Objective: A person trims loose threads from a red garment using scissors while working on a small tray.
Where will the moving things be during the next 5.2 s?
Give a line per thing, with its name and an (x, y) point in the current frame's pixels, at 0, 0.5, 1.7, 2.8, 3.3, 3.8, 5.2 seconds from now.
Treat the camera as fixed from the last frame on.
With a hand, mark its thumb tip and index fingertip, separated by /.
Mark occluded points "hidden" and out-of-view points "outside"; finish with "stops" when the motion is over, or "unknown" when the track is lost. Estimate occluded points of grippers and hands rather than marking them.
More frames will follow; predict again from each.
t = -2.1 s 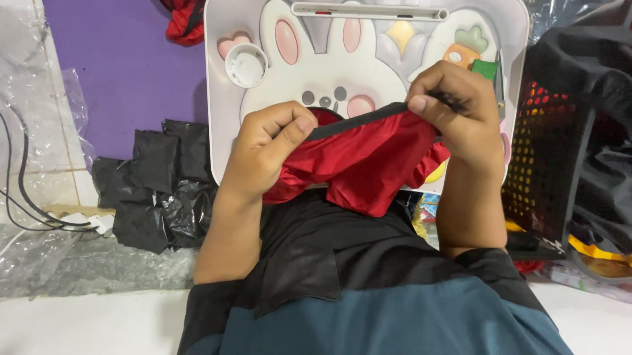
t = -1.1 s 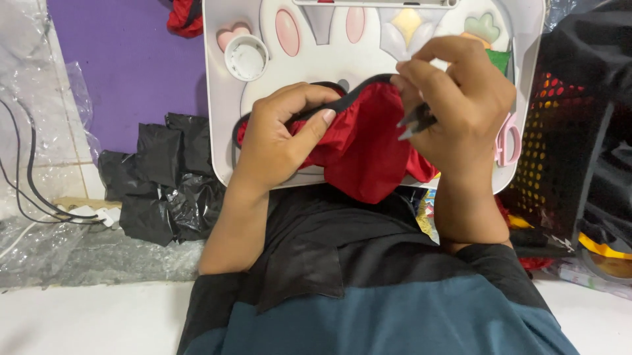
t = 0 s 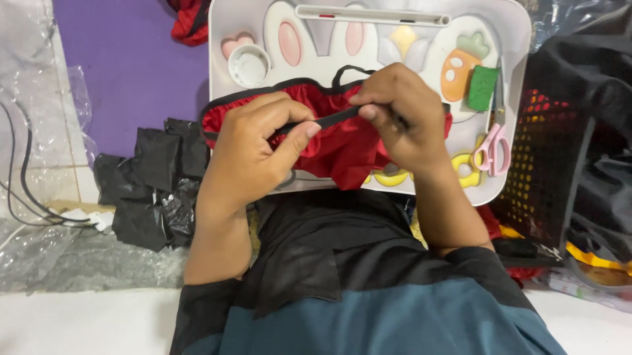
red garment with black trim: (338, 136) (341, 126) (351, 121) (332, 93) (356, 115) (349, 110) (360, 90)
small black thread snips: (397, 119) (396, 141) (454, 88) (420, 137) (439, 119) (418, 128) (405, 136)
left hand: (309, 132)/(309, 129) (279, 118)/(296, 119) (326, 108)/(323, 107) (336, 145)/(350, 132) (312, 128)/(309, 119) (317, 134)/(329, 120) (337, 138)/(341, 134)
right hand: (363, 106)/(363, 100) (382, 120)/(368, 116) (426, 91)/(419, 95) (383, 138)/(376, 105) (403, 124)/(402, 122) (389, 121)/(390, 113) (372, 140)/(365, 118)

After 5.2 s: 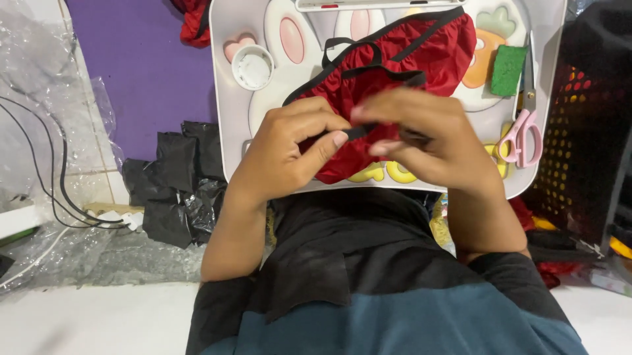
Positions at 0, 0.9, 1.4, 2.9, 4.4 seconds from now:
red garment with black trim: (365, 89) (368, 102) (367, 99) (354, 108) (361, 110)
small black thread snips: (415, 136) (452, 94) (428, 131) (444, 94) (471, 97)
left hand: (340, 139)/(345, 134) (313, 131)/(311, 142) (326, 143)/(330, 135) (279, 134)/(279, 152) (336, 121)/(332, 128)
right hand: (381, 140)/(371, 117) (420, 105)/(417, 107) (380, 121)/(388, 117) (432, 79)/(419, 63) (437, 103)/(436, 108)

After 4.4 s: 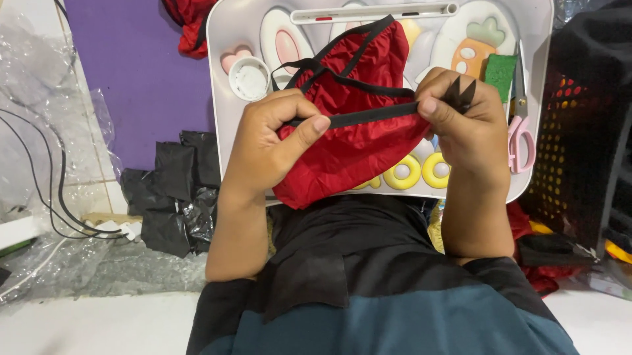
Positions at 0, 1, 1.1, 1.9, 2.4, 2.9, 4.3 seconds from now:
small black thread snips: (457, 97) (425, 161) (434, 160) (439, 122) (443, 143) (413, 122) (441, 160)
left hand: (326, 125)/(322, 132) (310, 127)/(318, 130) (298, 130)/(313, 138) (326, 149)/(325, 147) (326, 149)/(332, 144) (331, 161)/(312, 142) (300, 132)/(303, 145)
right hand: (425, 104)/(424, 108) (410, 111)/(417, 124) (426, 109)/(424, 129) (411, 122)/(407, 129) (400, 132)/(394, 110) (385, 132)/(383, 129) (430, 114)/(429, 130)

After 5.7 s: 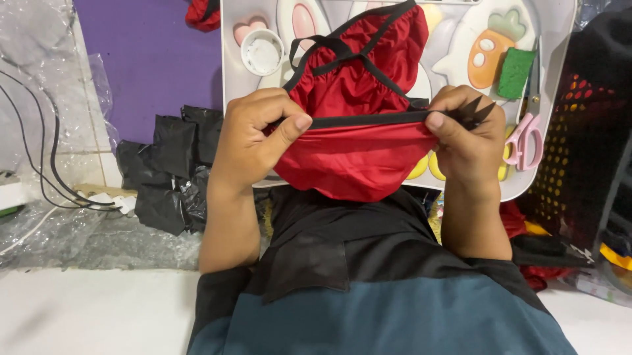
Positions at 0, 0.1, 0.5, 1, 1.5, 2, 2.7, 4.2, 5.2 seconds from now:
red garment with black trim: (357, 106) (358, 108) (358, 111) (359, 110) (346, 108) (346, 110) (353, 116) (361, 94) (355, 99)
small black thread snips: (468, 115) (471, 114) (449, 124) (432, 152) (456, 157) (466, 111) (492, 119) (450, 126) (461, 156)
left hand: (311, 113)/(309, 134) (312, 114)/(311, 135) (333, 128)/(340, 132) (331, 127)/(331, 124) (305, 120)/(307, 137) (320, 128)/(330, 140) (329, 133)/(332, 130) (358, 154)/(361, 137) (320, 115)/(333, 120)
right hand: (429, 116)/(433, 116) (432, 116)/(436, 117) (407, 122)/(411, 119) (410, 110)/(409, 116) (438, 116)/(435, 135) (435, 114)/(432, 119) (462, 118)/(462, 117) (419, 115)/(409, 82) (445, 112)/(438, 123)

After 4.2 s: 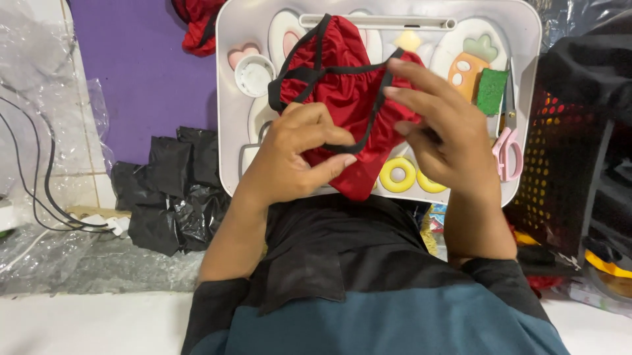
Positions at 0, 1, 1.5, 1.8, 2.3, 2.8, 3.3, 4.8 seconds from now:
small black thread snips: (432, 134) (443, 162) (457, 138) (477, 127) (429, 152) (444, 130) (441, 130) (456, 127)
left hand: (347, 163)/(349, 147) (310, 127)/(322, 131) (331, 130)/(342, 134) (319, 128)/(325, 133) (338, 138)/(352, 143) (319, 121)/(327, 139) (330, 128)/(339, 137) (309, 131)/(317, 113)
right hand: (403, 126)/(391, 95) (427, 122)/(421, 132) (429, 133)/(421, 134) (448, 128)/(443, 124) (384, 137)/(384, 117) (407, 125)/(403, 132) (407, 125)/(402, 132) (416, 125)/(422, 119)

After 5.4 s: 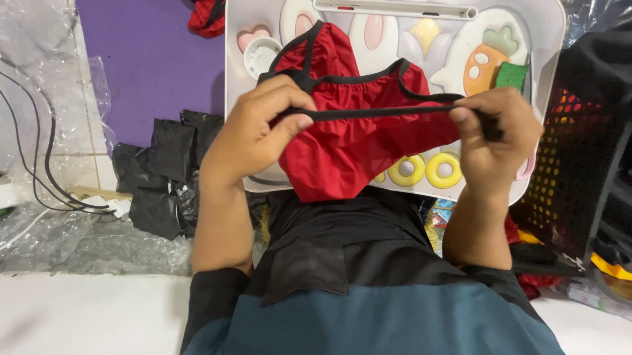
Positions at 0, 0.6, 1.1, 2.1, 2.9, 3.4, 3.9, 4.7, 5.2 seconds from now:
red garment with black trim: (351, 110) (352, 111) (364, 124) (372, 132) (373, 127) (366, 128) (370, 123) stops
small black thread snips: (489, 126) (433, 160) (465, 119) (476, 117) (403, 122) (404, 122) (400, 130) (377, 130) (376, 129)
left hand: (305, 125)/(312, 114) (325, 119)/(336, 114) (319, 123)/(317, 121) (329, 118)/(326, 107) (361, 134)/(360, 118) (356, 123)/(354, 118) (355, 118)/(354, 113) (361, 120)/(360, 116) (362, 122)/(359, 117)
right hand: (453, 106)/(466, 106) (386, 137)/(408, 112) (432, 100)/(434, 103) (449, 97)/(457, 81) (372, 124)/(370, 126) (372, 122)/(391, 107) (388, 133)/(385, 103) (372, 139)/(369, 121) (370, 137)/(368, 117)

